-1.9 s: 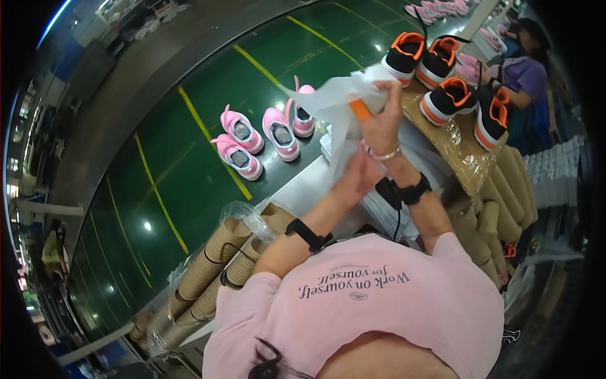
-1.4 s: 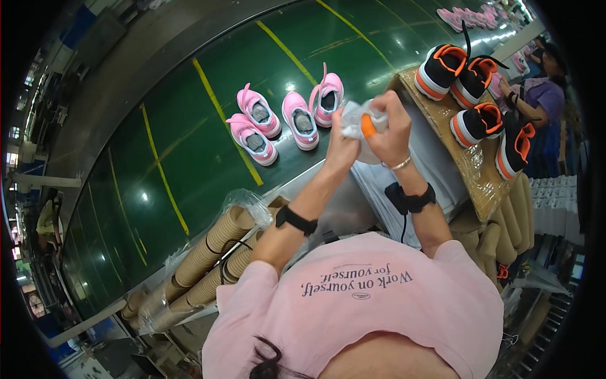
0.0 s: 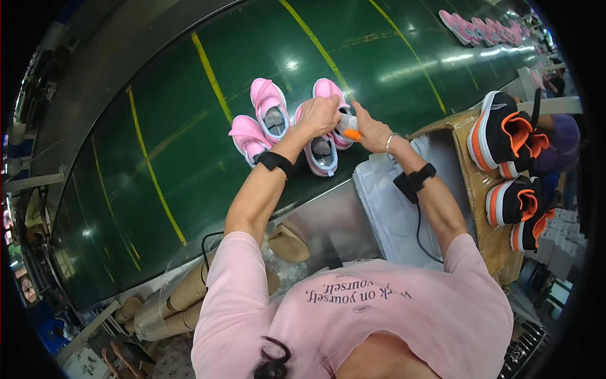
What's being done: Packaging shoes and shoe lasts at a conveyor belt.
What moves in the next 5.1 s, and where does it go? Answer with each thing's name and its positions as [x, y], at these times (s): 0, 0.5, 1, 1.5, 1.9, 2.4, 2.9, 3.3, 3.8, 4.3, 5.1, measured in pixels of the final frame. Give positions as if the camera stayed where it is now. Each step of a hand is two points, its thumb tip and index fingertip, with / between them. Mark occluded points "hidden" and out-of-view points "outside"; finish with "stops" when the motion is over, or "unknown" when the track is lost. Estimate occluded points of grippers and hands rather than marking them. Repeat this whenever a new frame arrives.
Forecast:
black and orange sneaker: [498, 131] [498, 131] [498, 131] [468, 129] [180, 177] [194, 205] stops
black and orange sneaker: [526, 152] [526, 152] [526, 152] [512, 133] [211, 141] [212, 168] stops
black and orange sneaker: [512, 201] [512, 201] [512, 201] [506, 188] [461, 203] [342, 218] [340, 213] stops
black and orange sneaker: [532, 227] [532, 227] [532, 227] [539, 193] [509, 178] [359, 186] stops
pink strap sneaker: [333, 109] [334, 116] [351, 107] [370, 97] [388, 88] stops
white tissue paper sheet: hidden hidden hidden hidden hidden hidden hidden hidden hidden [411, 240] [326, 238]
brown cardboard shoe insert: hidden hidden hidden hidden hidden hidden [267, 231] [341, 271] [367, 259] [366, 255] [362, 242]
left hand: [336, 109]/[332, 105] [334, 108]/[335, 102] [502, 159]/[534, 148] [505, 116]/[511, 109] [185, 145]/[185, 127] [255, 239]/[241, 211] [265, 248]/[253, 220] [339, 283]/[347, 264] [361, 275]/[367, 252] [402, 213]/[398, 194] [321, 221]/[319, 204]
right hand: [348, 128]/[351, 103] [338, 112]/[342, 98] [482, 232]/[492, 235] [520, 220]/[521, 195] [479, 238]/[488, 232] [360, 230]/[349, 224] [270, 226]/[271, 224] [424, 180]/[427, 174] [470, 154]/[474, 147] [402, 219]/[410, 204] [347, 296]/[403, 253]

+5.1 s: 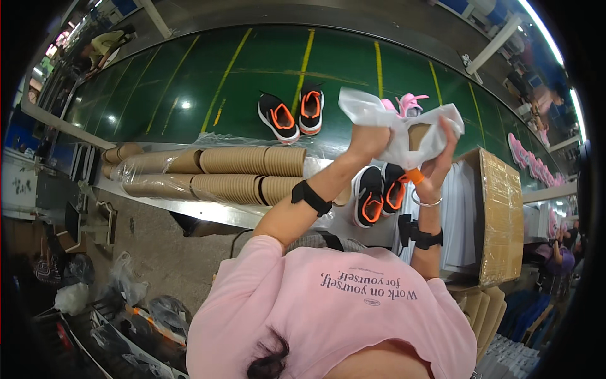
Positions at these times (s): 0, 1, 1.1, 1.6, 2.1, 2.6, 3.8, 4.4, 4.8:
black and orange sneaker: [278, 117] [286, 117] [287, 119] [285, 111] [287, 111] [302, 111] stops
white tissue paper sheet: [398, 128] [308, 112] [306, 115] [293, 114] [294, 122] [308, 110] stops
white tissue paper sheet: hidden hidden hidden hidden hidden hidden hidden [422, 186] [421, 124]
brown cardboard shoe insert: hidden hidden hidden hidden hidden hidden [357, 194] [398, 163] [430, 137]
left hand: [390, 134]/[394, 122] [288, 109]/[280, 112] [288, 112]/[275, 115] [291, 114]/[287, 117] [292, 117]/[286, 118] [296, 140]/[290, 137] [354, 205]/[361, 194] [406, 199]/[416, 190] [406, 113]/[417, 105]
right hand: [403, 156]/[445, 119] [314, 128]/[326, 111] [315, 130]/[326, 113] [295, 123]/[301, 109] [294, 152]/[293, 136] [318, 143]/[318, 134] [458, 198]/[469, 198] [425, 158]/[436, 131] [427, 140]/[475, 130]

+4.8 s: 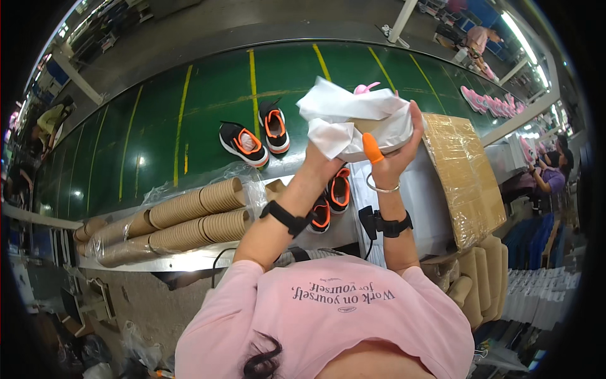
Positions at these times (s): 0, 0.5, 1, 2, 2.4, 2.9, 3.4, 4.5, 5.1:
black and orange sneaker: [243, 144] [243, 144] [243, 144] [243, 144] [243, 144] [243, 144] [243, 144] [259, 143] [226, 145]
black and orange sneaker: [274, 126] [274, 126] [280, 129] [272, 128] [274, 128] [277, 130] [276, 130] [278, 124] [227, 131]
white tissue paper sheet: [355, 118] [319, 151] [296, 137] [279, 132] [278, 131] [284, 129] [283, 131] hidden hidden
left hand: [337, 114]/[348, 100] [321, 147]/[312, 123] [278, 118]/[269, 104] [272, 120]/[272, 116] [273, 120]/[269, 113] [277, 119]/[274, 112] [276, 121]/[273, 114] [274, 138]/[261, 123] [84, 208]/[83, 210]
right hand: [364, 134]/[412, 104] [310, 119]/[319, 98] [304, 145]/[307, 130] [280, 133]/[282, 113] [276, 135]/[280, 117] [286, 131]/[286, 115] [283, 136]/[284, 120] [284, 124]/[288, 108] [167, 117]/[161, 115]

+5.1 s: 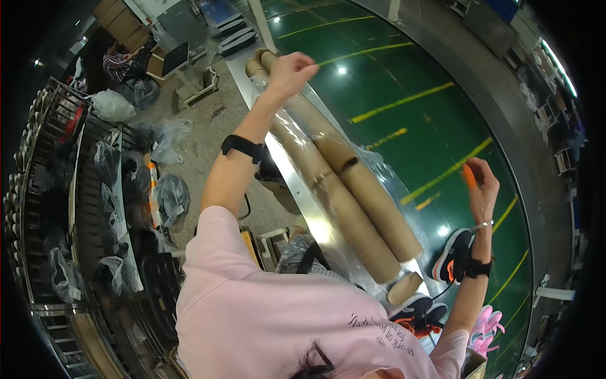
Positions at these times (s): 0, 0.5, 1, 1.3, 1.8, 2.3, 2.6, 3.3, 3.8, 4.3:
brown cardboard shoe insert: hidden hidden hidden [326, 87] [330, 53] [285, 93] [286, 119] [273, 127] [272, 131] [300, 128]
left hand: [321, 71]/[316, 66] [305, 71]/[308, 62] [311, 78]/[312, 71] [308, 78]/[307, 70] [299, 87]/[297, 76] [279, 80]/[283, 71] [286, 99]/[289, 93] [275, 107]/[279, 100] [276, 112]/[280, 102] [273, 80]/[285, 74]
right hand: [466, 169]/[467, 159] [318, 79]/[322, 78] [312, 84]/[310, 83] [329, 82]/[333, 82] [325, 63]/[322, 56] [279, 74]/[283, 80] [277, 103]/[283, 104] [277, 112]/[275, 118] [274, 114]/[275, 115] [297, 101]/[295, 102]

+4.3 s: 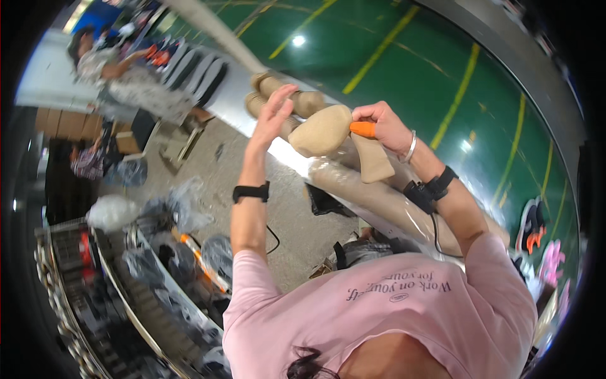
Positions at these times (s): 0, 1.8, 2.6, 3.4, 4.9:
white tissue paper sheet: hidden [530, 287] [560, 273] [533, 285] [511, 278]
brown cardboard shoe insert: [320, 131] [538, 263] hidden hidden hidden
brown cardboard shoe insert: [373, 159] hidden hidden hidden [480, 295]
brown cardboard shoe insert: hidden [515, 267] [515, 267] [515, 267] [497, 261]
left hand: [298, 109]/[303, 92] [532, 274]/[536, 264] [559, 273]/[562, 267] [534, 286]/[537, 277] [489, 242]/[493, 236]
right hand: [351, 127]/[350, 128] [523, 286]/[533, 277] unknown

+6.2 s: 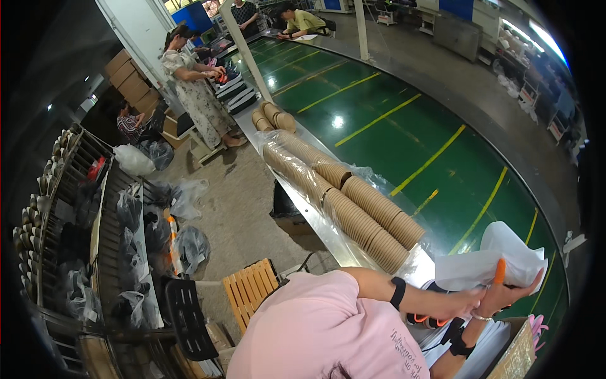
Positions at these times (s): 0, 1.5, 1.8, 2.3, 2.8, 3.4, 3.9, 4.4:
black and orange sneaker: [419, 315] [433, 290] [432, 291] [425, 300] [426, 301] [433, 296] [471, 260] [486, 262]
black and orange sneaker: [437, 317] [437, 317] [437, 317] [437, 317] [437, 317] [450, 303] [488, 267] [498, 279]
white tissue paper sheet: [447, 310] [447, 310] [447, 310] [447, 310] [447, 310] [449, 311] [491, 269] hidden
white tissue paper sheet: [492, 262] [414, 325] [425, 309] [422, 311] [423, 312] hidden hidden hidden
brown cardboard shoe insert: [391, 313] [391, 313] [391, 313] [391, 313] [391, 313] [391, 313] [394, 313] [411, 301]
left hand: [484, 296]/[484, 306] [423, 303]/[430, 300] [431, 302]/[432, 297] [433, 302]/[433, 297] [433, 303]/[432, 298] [428, 308]/[431, 305] [398, 311]/[406, 309] [411, 294]/[416, 290]
right hand: [509, 259]/[541, 269] [418, 332]/[434, 332] [425, 305]/[436, 307] [419, 316]/[427, 314] [422, 319]/[429, 312] [428, 312]/[438, 310] [478, 271]/[482, 269] outside

